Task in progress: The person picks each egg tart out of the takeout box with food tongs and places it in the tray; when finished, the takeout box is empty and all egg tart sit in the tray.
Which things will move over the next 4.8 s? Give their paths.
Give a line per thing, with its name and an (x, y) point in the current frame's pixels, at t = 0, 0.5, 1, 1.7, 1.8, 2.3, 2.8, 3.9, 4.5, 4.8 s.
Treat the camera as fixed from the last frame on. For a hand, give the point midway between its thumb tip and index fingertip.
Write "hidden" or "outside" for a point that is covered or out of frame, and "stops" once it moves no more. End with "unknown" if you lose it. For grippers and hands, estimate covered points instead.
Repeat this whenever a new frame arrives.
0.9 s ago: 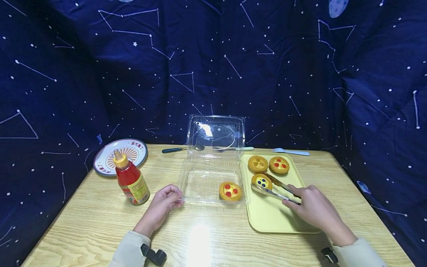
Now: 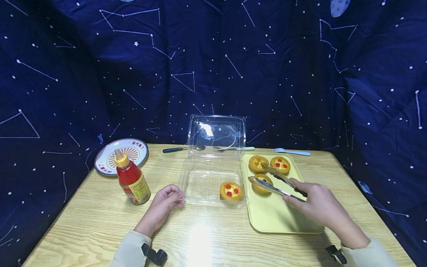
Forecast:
metal food tongs: (280, 184) (264, 184) (252, 186) (244, 189) (245, 190) (237, 183) (240, 188) (248, 183) (268, 181) (279, 183)
egg tart with red fruit: (231, 192) (231, 192) (231, 192) (231, 192) (230, 191) (221, 186) (221, 186) (228, 177) (248, 173) (261, 175)
right hand: (290, 187) (274, 186) (260, 190) (250, 192) (249, 192) (242, 186) (245, 189) (255, 185) (276, 184) (289, 185)

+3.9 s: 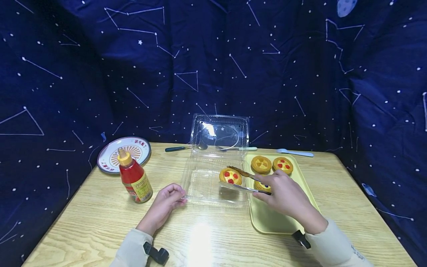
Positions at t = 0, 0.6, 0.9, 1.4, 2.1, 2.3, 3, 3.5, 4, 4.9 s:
metal food tongs: (251, 183) (270, 182) (282, 184) (301, 191) (307, 195) (307, 195) (313, 193) (319, 187) (332, 183) hidden
egg tart with red fruit: (231, 177) (250, 174) (264, 175) (283, 181) (289, 186) stops
right hand: (257, 185) (279, 184) (292, 187) (310, 194) (315, 198) (315, 198) (319, 195) (328, 189) (337, 184) unknown

